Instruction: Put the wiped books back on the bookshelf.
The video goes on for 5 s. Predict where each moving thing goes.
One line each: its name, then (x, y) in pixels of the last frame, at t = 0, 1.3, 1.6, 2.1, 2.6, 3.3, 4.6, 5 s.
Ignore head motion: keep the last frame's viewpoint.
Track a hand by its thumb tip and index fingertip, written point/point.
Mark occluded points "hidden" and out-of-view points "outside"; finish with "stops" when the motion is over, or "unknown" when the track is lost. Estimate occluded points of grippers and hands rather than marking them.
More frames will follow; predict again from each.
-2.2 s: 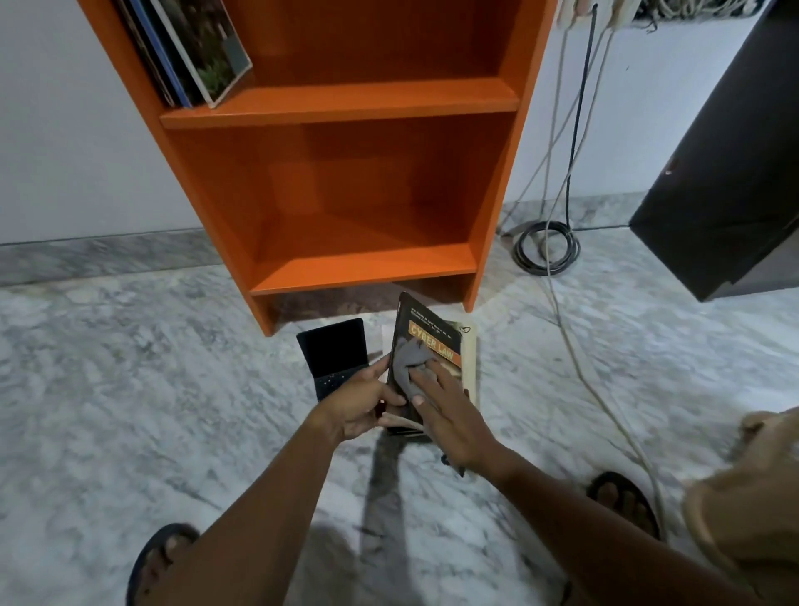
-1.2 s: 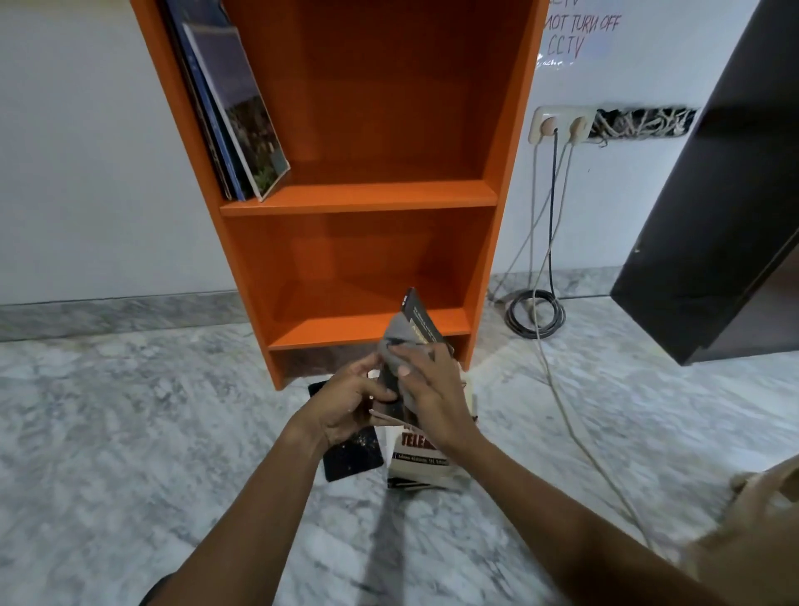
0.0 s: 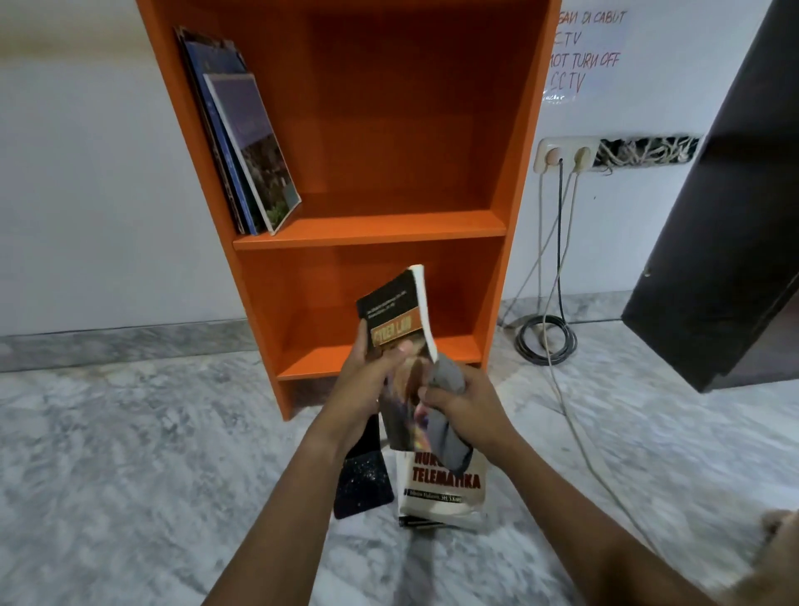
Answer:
grey cleaning cloth: (446, 412) (454, 396) (390, 373) (422, 349) (450, 339) (360, 164) (469, 478) (469, 494)
black Cyber Law book: (399, 356) (379, 351) (348, 330) (387, 352) (379, 308) (285, 116) (265, 153) (265, 153)
cream Kompilasi Hukum Telematika book: (444, 481) (444, 481) (444, 481) (444, 481) (444, 481) hidden (442, 441) (441, 452)
left hand: (414, 349)/(384, 314) (354, 339)/(348, 350) (369, 319)/(388, 332) (371, 324)/(410, 342) (361, 367)/(363, 353) (280, 176)/(275, 167) (433, 496)/(429, 498) (440, 482)/(432, 482)
right hand: (424, 393)/(423, 392) (434, 376)/(435, 372) (396, 408)/(386, 372) (416, 312)/(425, 293) (429, 318)/(428, 303) (347, 154)/(356, 147) (458, 497)/(472, 467) (465, 505)/(468, 476)

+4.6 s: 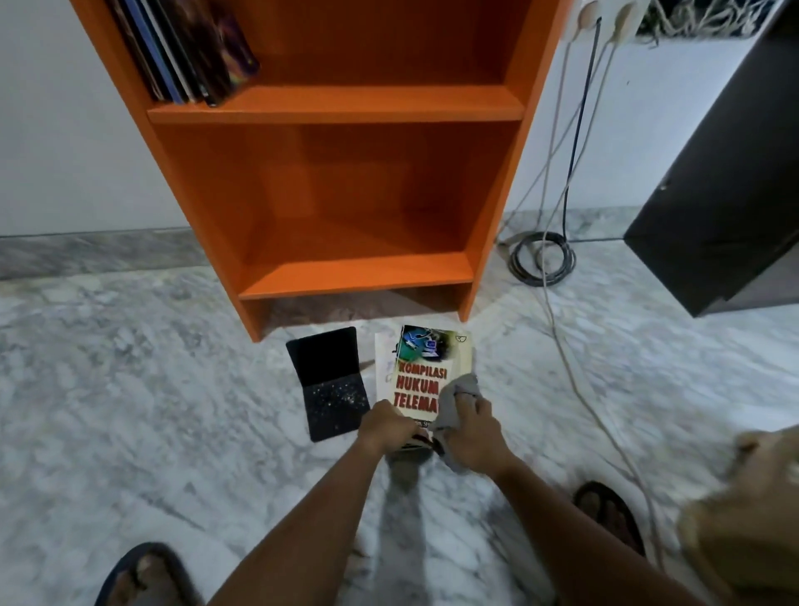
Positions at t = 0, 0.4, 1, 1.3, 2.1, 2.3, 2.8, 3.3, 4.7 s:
grey cleaning cloth: (454, 406) (453, 420) (418, 361) (489, 311) (404, 310) (474, 384) (492, 376) (392, 284) (370, 307)
cream Kompilasi Hukum Telematika book: (428, 372) (426, 385) (443, 386) (455, 376) (398, 299) (410, 275) (430, 253) (338, 267) (306, 238)
left hand: (415, 424)/(411, 426) (423, 411)/(415, 409) (413, 426)/(426, 381) (432, 414)/(436, 358) (393, 337)/(395, 303) (387, 309)/(387, 282) (403, 308)/(404, 282) (395, 229)/(414, 261) (350, 241)/(325, 232)
right hand: (442, 425)/(458, 394) (449, 432)/(453, 402) (414, 367)/(413, 342) (502, 290)/(501, 289) (411, 345)/(398, 334) (487, 299)/(468, 313) (475, 277)/(452, 264) (381, 355)/(378, 308) (347, 344)/(354, 324)

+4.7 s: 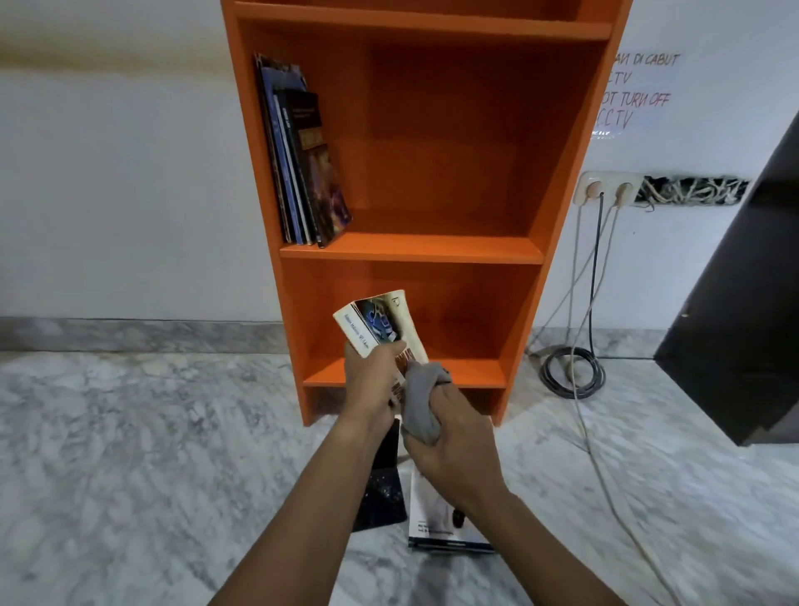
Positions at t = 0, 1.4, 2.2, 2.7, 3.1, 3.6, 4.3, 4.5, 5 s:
grey cleaning cloth: (423, 397) (431, 174) (389, 249) (408, 259) (455, 389) (476, 517) (434, 466) (460, 413) (496, 382)
cream Kompilasi Hukum Telematika book: (385, 344) (363, 180) (327, 163) (328, 161) (333, 174) stops
white Allah book: (443, 515) (443, 515) (443, 515) (443, 515) (443, 515) (449, 470) (466, 466) (485, 484) (486, 479)
left hand: (412, 347)/(392, 338) (360, 233)/(350, 217) (339, 216)/(305, 207) (352, 231)/(325, 218) (407, 401)/(400, 402) (442, 524)/(429, 522) (436, 519)/(450, 483) (449, 515)/(465, 471) (453, 503)/(470, 453)
right hand: (404, 425)/(410, 410) (396, 144)/(413, 147) (367, 230)/(377, 225) (383, 239)/(392, 237) (442, 356)/(447, 363) (470, 517)/(489, 501) (438, 497)/(426, 479) (458, 431)/(455, 418) (490, 399)/(488, 382)

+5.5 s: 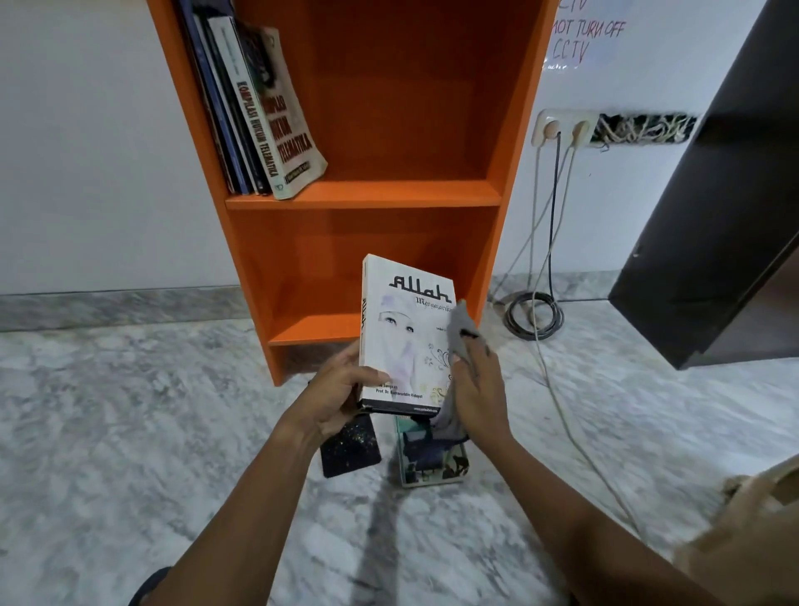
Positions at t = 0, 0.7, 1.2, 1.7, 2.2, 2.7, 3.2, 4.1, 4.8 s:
grey cleaning cloth: (458, 356) (394, 338) (436, 287) (456, 377) (434, 302) (406, 288) (443, 254) (343, 154) (399, 226)
white Allah book: (407, 335) (347, 294) (420, 372) (358, 318) (364, 265) (379, 287) (384, 262) (269, 80) (287, 107)
left hand: (390, 384)/(396, 339) (381, 283)/(377, 295) (385, 304)/(424, 295) (303, 277)/(339, 267) (402, 260)/(396, 278) (368, 276)/(400, 279) (352, 269)/(364, 270) (289, 142)/(273, 140) (330, 224)/(299, 204)
right hand: (457, 354)/(460, 332) (386, 370)/(382, 333) (427, 280)/(441, 265) (441, 333)/(427, 324) (422, 321)/(432, 327) (396, 305)/(392, 266) (422, 219)/(426, 221) (340, 164)/(340, 155) (381, 219)/(394, 230)

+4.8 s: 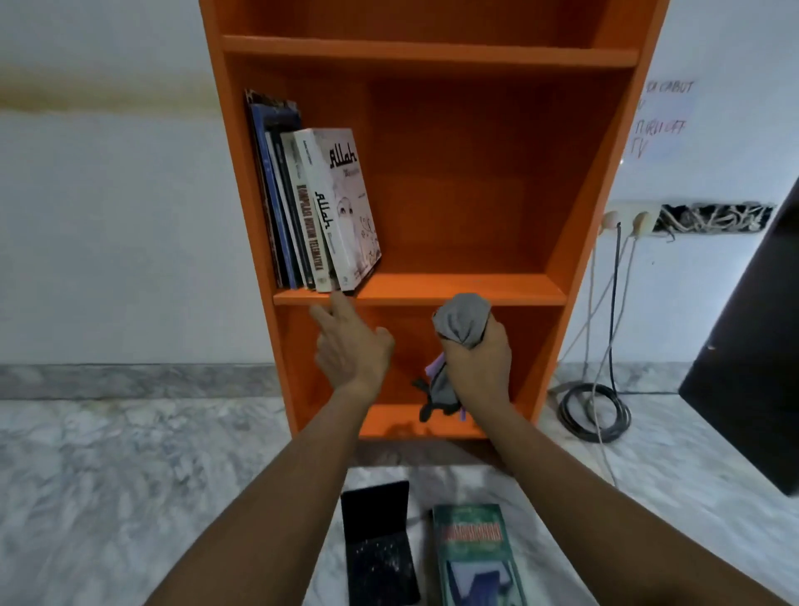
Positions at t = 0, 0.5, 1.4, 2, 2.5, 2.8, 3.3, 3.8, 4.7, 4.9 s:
grey cleaning cloth: (457, 335) (512, 548) (465, 538) (549, 486) (456, 484) (534, 579) (550, 566) (430, 457) (506, 546) (517, 497)
green Arbitrase Online book: (477, 557) (475, 566) (483, 549) (500, 554) (456, 455) (478, 446) (471, 437) (428, 465) (415, 456) (435, 431)
left hand: (380, 328)/(349, 307) outside (464, 600)/(479, 552) outside/(509, 534) (449, 536)/(462, 472) (457, 509)/(458, 444) (459, 470)/(427, 419) (398, 431)/(454, 426) (377, 421)/(420, 416) (417, 433)/(388, 425)
right hand: (438, 327)/(450, 337) (505, 535)/(525, 528) (468, 582)/(455, 547) (557, 483)/(549, 481) (459, 529)/(449, 516) (545, 517)/(513, 522) (507, 492)/(499, 453) (424, 480)/(400, 457) (483, 487)/(463, 477) (495, 467)/(495, 468)

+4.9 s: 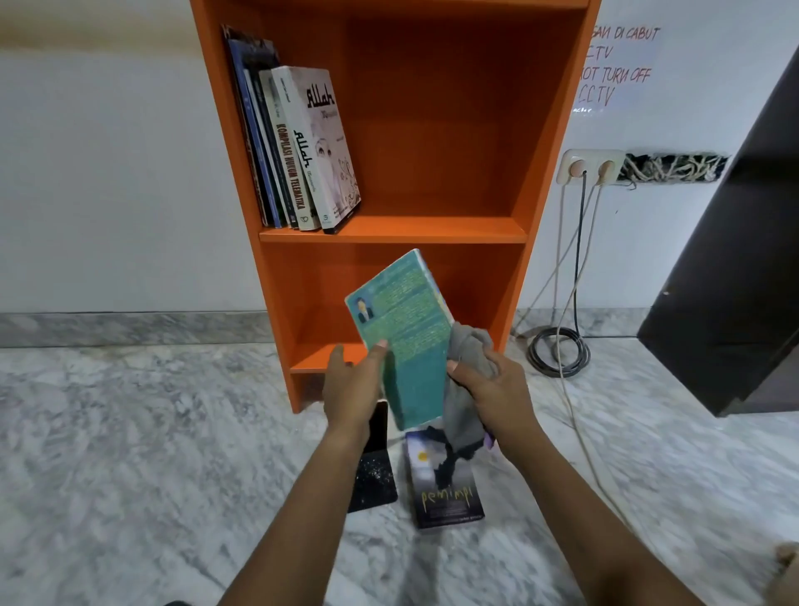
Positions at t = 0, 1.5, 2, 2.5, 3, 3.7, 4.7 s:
grey cleaning cloth: (467, 385) (466, 302) (433, 161) (412, 236) (440, 294) (450, 472) (470, 359)
green Arbitrase Online book: (403, 340) (427, 312) (342, 119) (335, 150) (335, 160) stops
blue-purple Pemimpi book: (443, 481) (443, 481) (443, 481) (443, 481) (443, 481) (435, 452) (492, 453)
left hand: (386, 337)/(364, 337) (397, 372)/(390, 360) (357, 182)/(345, 177) (341, 201)/(329, 211) (363, 287)/(352, 285) (433, 493)/(419, 495) (470, 465)/(485, 420)
right hand: (450, 363)/(451, 365) (462, 268)/(465, 256) (422, 154)/(441, 144) (404, 224)/(414, 217) (436, 281)/(440, 282) (459, 488)/(457, 469) (484, 360)/(486, 352)

